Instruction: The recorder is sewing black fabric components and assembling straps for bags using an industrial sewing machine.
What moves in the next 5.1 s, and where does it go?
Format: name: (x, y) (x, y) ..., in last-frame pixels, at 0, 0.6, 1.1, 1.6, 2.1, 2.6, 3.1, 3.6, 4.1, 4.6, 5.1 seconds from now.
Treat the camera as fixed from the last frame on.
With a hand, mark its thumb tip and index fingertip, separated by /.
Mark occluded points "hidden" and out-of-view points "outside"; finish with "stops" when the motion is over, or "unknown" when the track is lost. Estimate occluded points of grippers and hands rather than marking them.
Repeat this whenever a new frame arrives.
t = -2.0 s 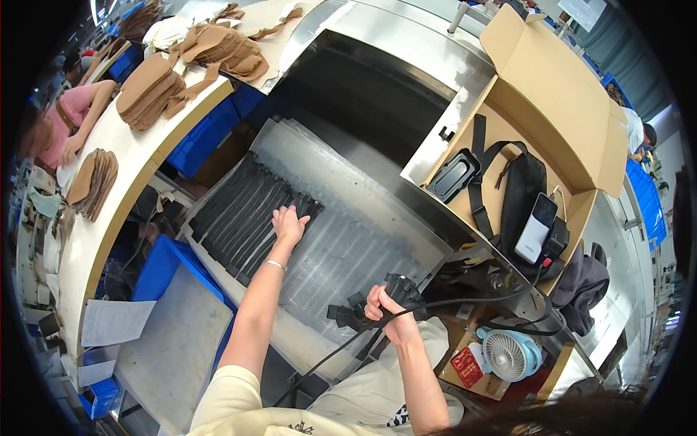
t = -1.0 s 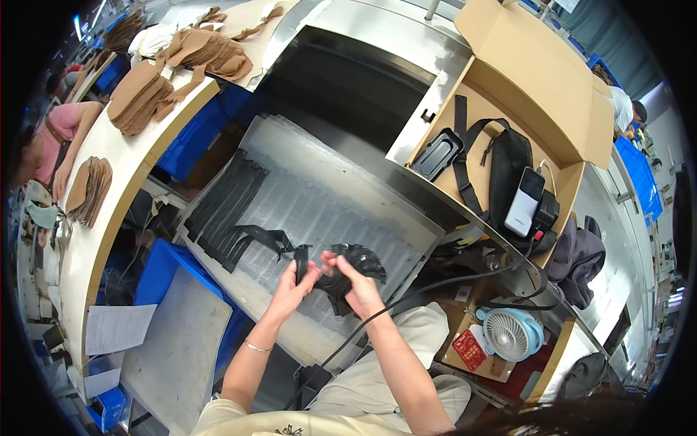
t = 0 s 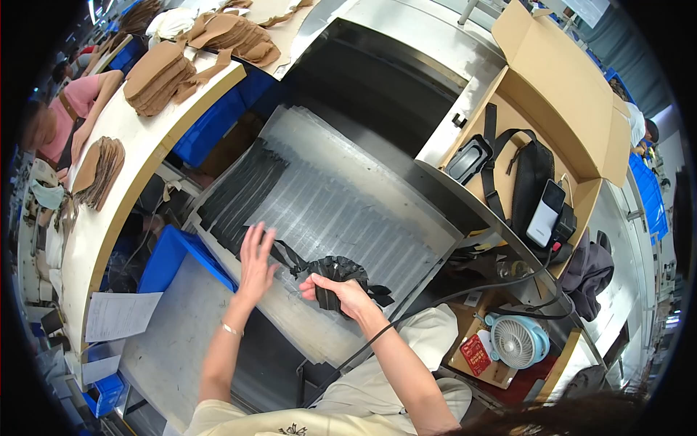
bundle of black zipper strips: (338, 280) (406, 293) (374, 281) (372, 284) (377, 285) (378, 285) (381, 281) (366, 279) (368, 276) stops
left hand: (271, 256)/(275, 235) (291, 254)/(297, 247) (357, 305)/(361, 288) (347, 293)/(351, 287) (297, 288)/(311, 289) (357, 300)/(362, 287) (359, 307)/(336, 263) (339, 293)/(334, 266) (341, 292)/(352, 269) (322, 305)/(330, 284) (268, 194)/(250, 180)
right hand: (315, 273)/(306, 280) (411, 272)/(397, 268) (362, 274)/(355, 267) (359, 287)/(355, 276) (362, 280)/(353, 276) (367, 278)/(350, 272) (373, 273)/(360, 274) (356, 276)/(348, 275) (372, 262)/(349, 253) (383, 256)/(365, 248) (373, 269)/(362, 261)

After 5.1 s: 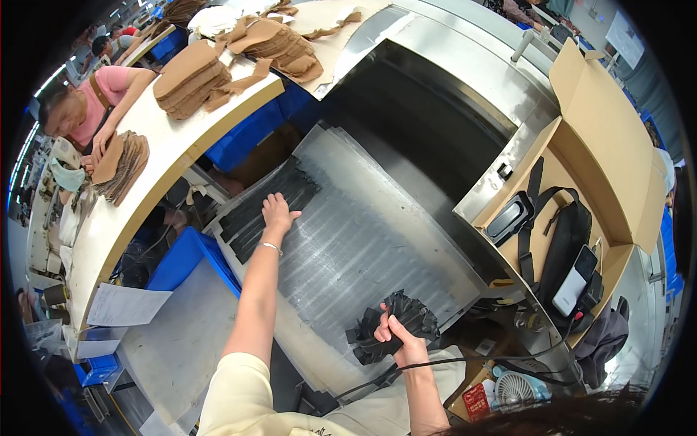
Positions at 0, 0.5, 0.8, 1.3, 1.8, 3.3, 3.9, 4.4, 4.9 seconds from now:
bundle of black zipper strips: (392, 325) (392, 316) (362, 310) (385, 320) (375, 322) (380, 309) (387, 315) (390, 320) (403, 334)
left hand: (299, 213)/(282, 196) (327, 265)/(323, 259) (354, 324)/(352, 292) (333, 332)/(339, 329) (347, 327)/(354, 323) (342, 300)/(350, 306) (330, 346)/(331, 341) (271, 195)/(264, 185) (277, 227)/(275, 223)
right hand: (394, 316)/(384, 305) (388, 296)/(379, 296) (380, 291)/(359, 294) (384, 301)/(371, 297) (387, 301)/(359, 300) (388, 291)/(371, 285) (396, 296)/(382, 297) (394, 309)/(384, 308) (437, 312)/(431, 310)

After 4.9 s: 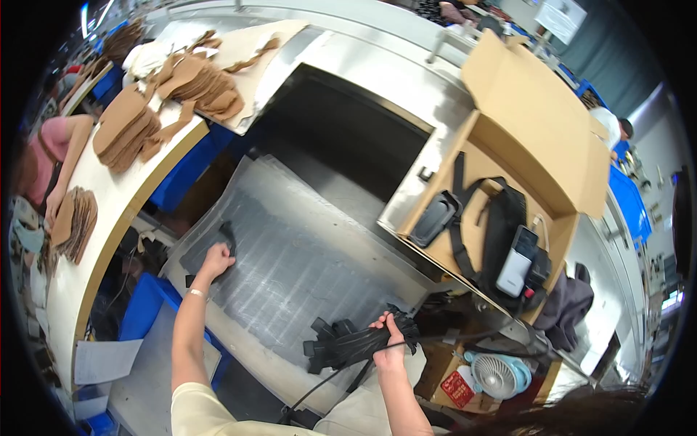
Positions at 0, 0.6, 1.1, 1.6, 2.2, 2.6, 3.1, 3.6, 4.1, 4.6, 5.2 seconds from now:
bundle of black zipper strips: (362, 341) outside hidden hidden hidden hidden hidden hidden outside outside hidden
left hand: (226, 261)/(223, 258) outside/(442, 422) outside unknown
right hand: (389, 315)/(384, 314) outside/(480, 426) outside unknown

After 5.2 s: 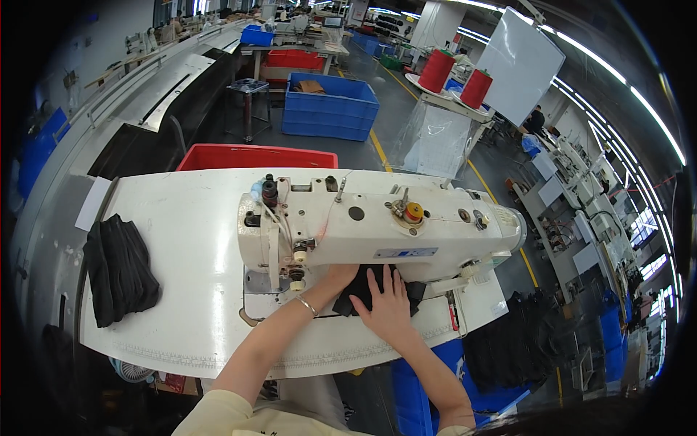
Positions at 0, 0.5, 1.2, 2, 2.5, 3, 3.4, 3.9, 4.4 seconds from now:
black fabric pouch with white label: (108, 270) (108, 270) (108, 271) (127, 143) (145, 212) (223, 323) (205, 338) (176, 332) (237, 331)
left hand: (352, 248)/(355, 235) (222, 355)/(223, 344) (108, 312)/(99, 297) (129, 317)/(118, 298) (129, 296)/(116, 272) (232, 342)/(229, 324) (226, 336)/(227, 309) (164, 319)/(165, 305) (255, 280)/(244, 274)
right hand: (358, 296)/(372, 272) (362, 304)/(368, 292) (113, 302)/(107, 289) (141, 93)/(137, 108) (138, 280)/(126, 259) (224, 393)/(211, 377) (256, 386)/(239, 374) (217, 337)/(199, 322) (283, 364)/(264, 346)

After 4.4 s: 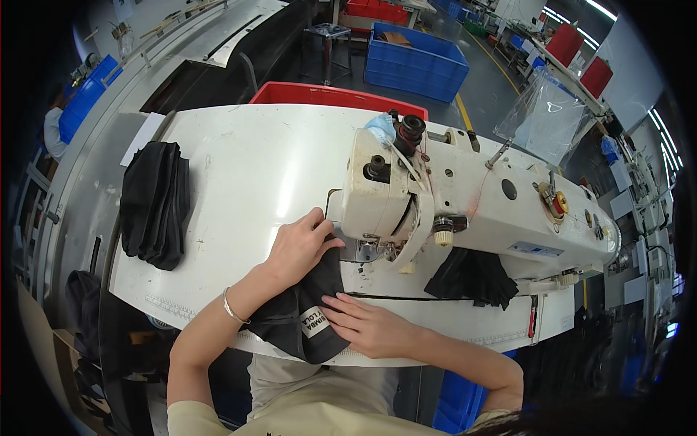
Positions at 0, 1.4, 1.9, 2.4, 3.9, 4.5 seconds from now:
black fabric pouch with white label: (306, 303) (317, 261) stops
single black zipper strip: hidden hidden hidden hidden (346, 368) (329, 404)
left hand: (338, 242)/(325, 233) (367, 338)/(375, 328) (435, 273)/(450, 252) (467, 241)/(472, 225) (339, 369)/(341, 359) (184, 349)/(186, 351)
right hand: (350, 345)/(333, 322) (463, 228)/(468, 211) (460, 223)/(462, 215) (481, 232)/(483, 220) (351, 373)/(356, 357) (511, 375)/(492, 377)

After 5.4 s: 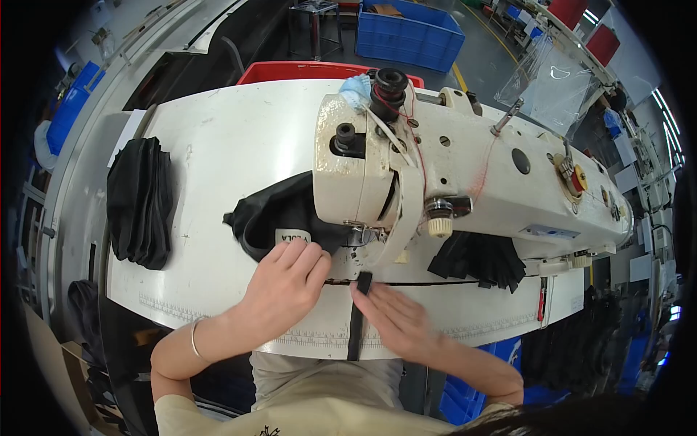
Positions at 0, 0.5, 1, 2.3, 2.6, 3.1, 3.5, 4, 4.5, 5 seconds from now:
black fabric pouch with white label: (283, 220) (261, 225) (256, 207) (261, 220) (258, 224) (267, 216) (268, 209) (277, 210) (280, 224) (256, 245)
single black zipper strip: (357, 314) (356, 319) (347, 330) (347, 327) (347, 327) (349, 318) (349, 320) (350, 305) (346, 301) (345, 317)
left hand: (316, 281)/(319, 264) (324, 277)/(338, 262) (331, 267)/(334, 234) (326, 272)/(348, 253) (331, 279)/(346, 257) (326, 269)/(343, 254) (341, 264)/(351, 240) (319, 280)/(329, 261) (325, 279)/(333, 265) (315, 285)/(337, 269)
right hand: (372, 313)/(359, 293) (369, 287)/(363, 265) (356, 300)/(354, 285) (378, 288)/(365, 271) (378, 287)/(365, 271) (371, 278)/(372, 261) (369, 291)/(368, 278) (376, 283)/(373, 254) (365, 292)/(355, 278) (369, 306)/(367, 302)

